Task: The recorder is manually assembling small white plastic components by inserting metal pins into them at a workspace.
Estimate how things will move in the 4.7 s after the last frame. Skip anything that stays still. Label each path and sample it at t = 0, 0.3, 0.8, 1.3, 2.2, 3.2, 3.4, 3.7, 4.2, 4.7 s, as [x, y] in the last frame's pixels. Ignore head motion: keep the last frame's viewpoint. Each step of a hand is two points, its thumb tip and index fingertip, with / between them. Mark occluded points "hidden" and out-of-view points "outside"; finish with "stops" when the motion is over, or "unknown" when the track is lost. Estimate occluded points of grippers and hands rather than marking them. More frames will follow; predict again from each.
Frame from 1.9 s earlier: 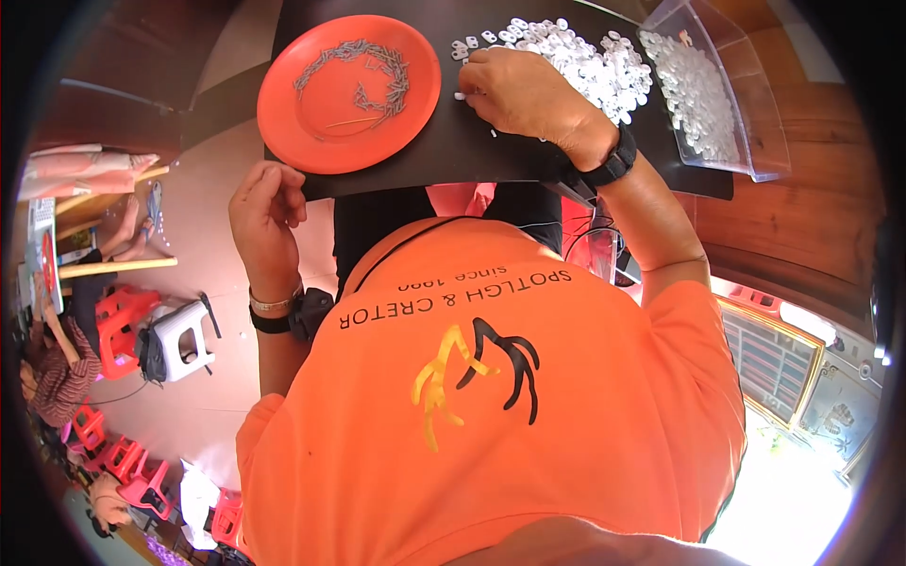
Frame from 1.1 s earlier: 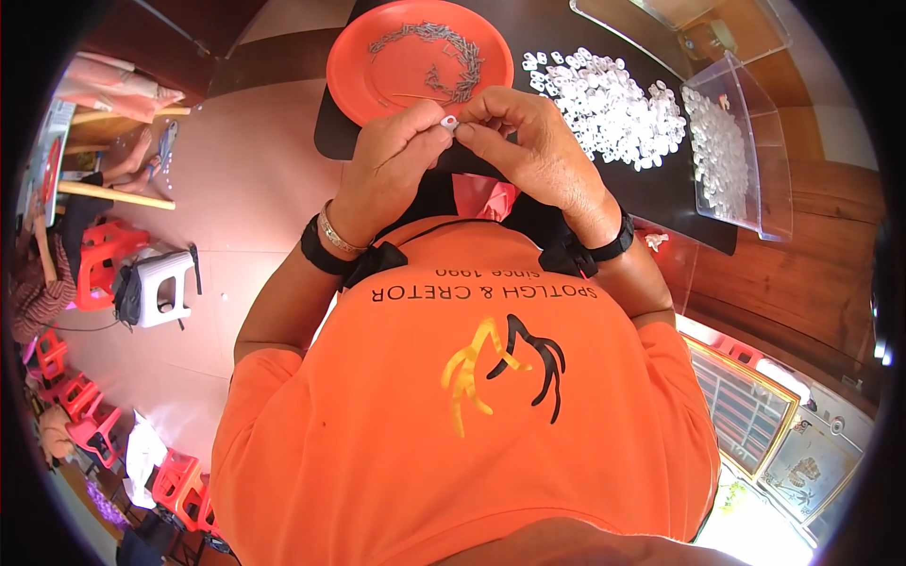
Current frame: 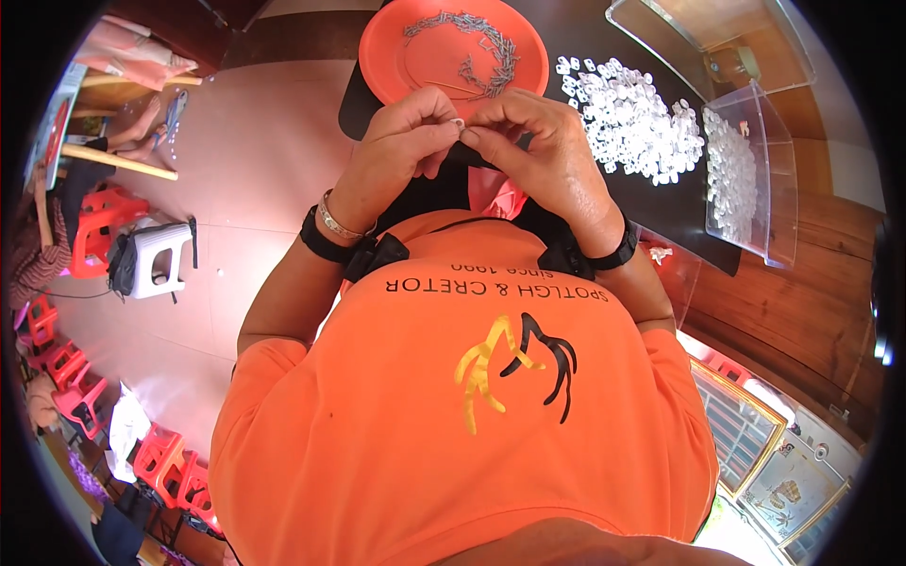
small white plastic piece: [459, 125] [456, 130] [444, 119] [453, 131] [392, 122] [446, 94] [492, 92] [527, 104] [531, 111] [509, 108]
thin metal pin: hidden hidden hidden hidden hidden hidden [509, 91] [539, 99] [534, 105] hidden
left hand: [451, 123]/[451, 138] [455, 134]/[450, 152] [442, 124]/[444, 141] [444, 126]/[454, 145] [388, 125]/[393, 137] [441, 95]/[446, 111] [491, 93]/[487, 109] [526, 102]/[518, 120] [532, 108]/[519, 127] [511, 115]/[503, 135]
right hand: [475, 137]/[481, 129] [472, 138]/[478, 132] [464, 130]/[466, 124] [471, 136]/[474, 127] [428, 83]/[419, 75] [484, 78]/[474, 71] [529, 87]/[515, 86] [555, 93]/[541, 99] [545, 99]/[532, 105] [519, 109]/[515, 118]

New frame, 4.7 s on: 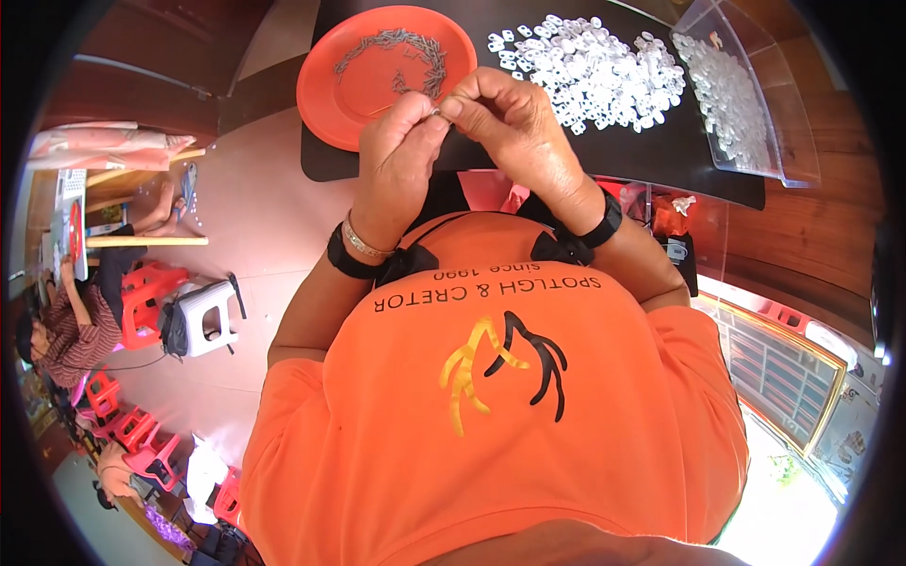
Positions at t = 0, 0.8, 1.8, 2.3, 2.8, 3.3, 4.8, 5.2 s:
small white plastic piece: [436, 109] [401, 123] [451, 106] [455, 112] [460, 109] [459, 118] hidden hidden
white plastic cap with holes: hidden hidden [473, 89] [462, 100] [462, 96] [461, 111] hidden hidden
left hand: [439, 116]/[440, 136] [395, 123]/[400, 143] [444, 104]/[447, 127] [449, 113]/[449, 132] [444, 98]/[462, 115] [438, 100]/[459, 118] [332, 134]/[348, 130] [351, 138]/[368, 134]
right hand: [446, 107]/[449, 115] [533, 41]/[536, 33] [489, 87]/[476, 76] [478, 102]/[467, 94] [464, 123]/[463, 96] [459, 129]/[458, 98] [603, 10]/[602, 3] [510, 20]/[513, 11]

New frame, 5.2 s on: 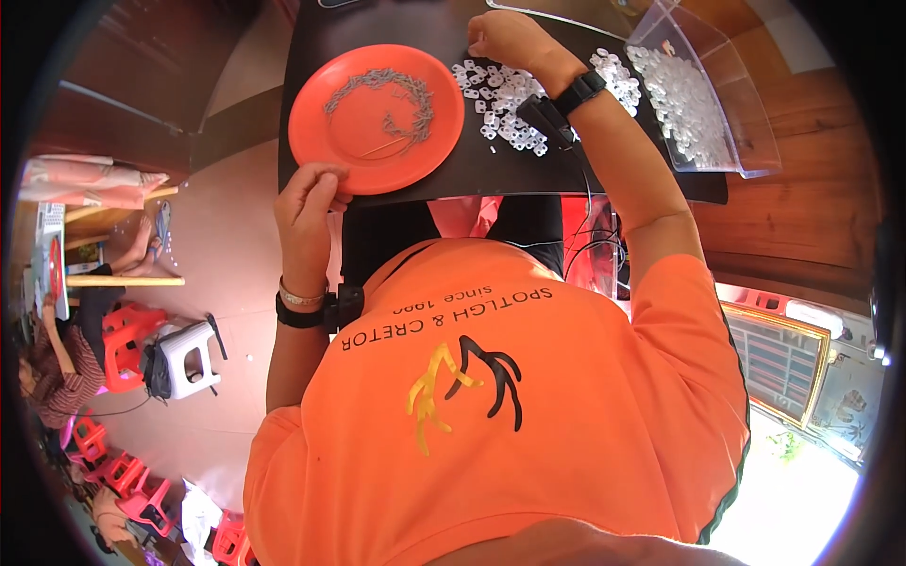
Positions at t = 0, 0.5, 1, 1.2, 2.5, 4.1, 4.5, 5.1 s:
small white plastic piece: hidden [450, 91] [418, 154] [426, 164] [397, 168] [409, 174] stops
left hand: [327, 174]/[342, 169] [352, 153]/[377, 161] [407, 155]/[424, 170] [416, 161]/[421, 181] [392, 168]/[400, 181] [401, 173]/[412, 184] stops
right hand: [471, 48]/[474, 40] [459, 93]/[448, 87] [431, 173]/[429, 160] [432, 177]/[428, 161] [494, 108]/[491, 98] [546, 155]/[545, 148] [542, 110]/[543, 102] [543, 98]/[542, 91]

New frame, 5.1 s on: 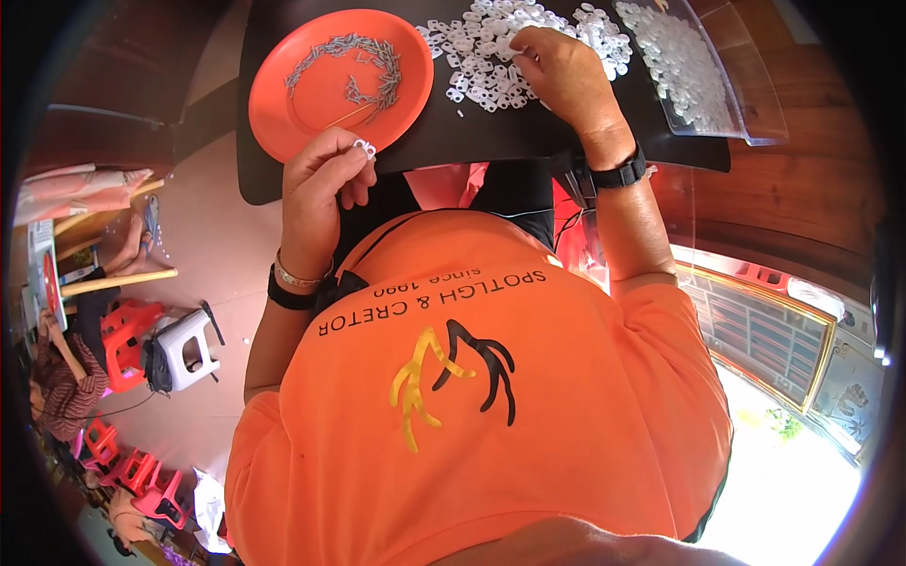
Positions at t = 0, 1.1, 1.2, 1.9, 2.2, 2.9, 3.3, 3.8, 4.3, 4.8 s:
small white plastic piece: [365, 149] [330, 159] [326, 160] [334, 124] [348, 117] [357, 125] [342, 128] [351, 131] [370, 112] [357, 118]
white plastic cap with holes: hidden hidden hidden hidden hidden hidden hidden hidden [464, 65] [371, 124]
left hand: [356, 149]/[367, 162] [323, 163]/[337, 170] [320, 163]/[334, 169] [323, 128]/[341, 143] [339, 120]/[354, 137] [358, 130]/[360, 152] [335, 129]/[347, 145] [341, 132]/[355, 148] [362, 109]/[376, 129] [345, 120]/[366, 134]
right hand: [521, 56]/[519, 48] [364, 70]/[354, 69] [362, 73]/[357, 69] [371, 74]/[358, 75] [364, 89]/[359, 100] [371, 116]/[375, 118] [415, 75]/[412, 73] [514, 75]/[519, 68] [477, 57]/[463, 65] [387, 138]/[376, 122]

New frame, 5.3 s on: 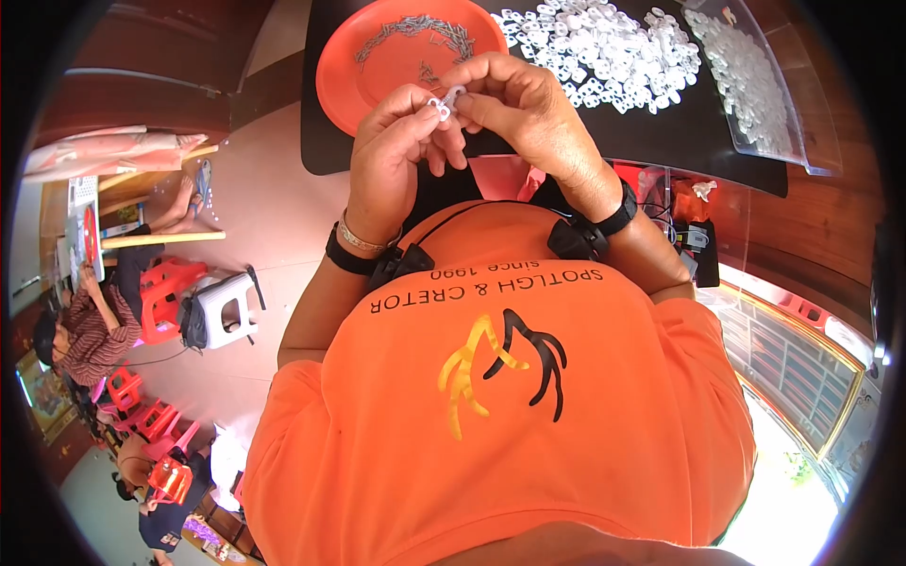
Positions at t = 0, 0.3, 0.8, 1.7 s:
small white plastic piece: [439, 109] [424, 98] [441, 102] [444, 108]
left hand: [427, 106]/[444, 125] [412, 98]/[430, 110] [435, 104]/[442, 118] [438, 109]/[442, 123]
right hand: [459, 103]/[448, 96] [466, 96]/[458, 88] [480, 83]/[471, 74] [478, 91]/[471, 82]

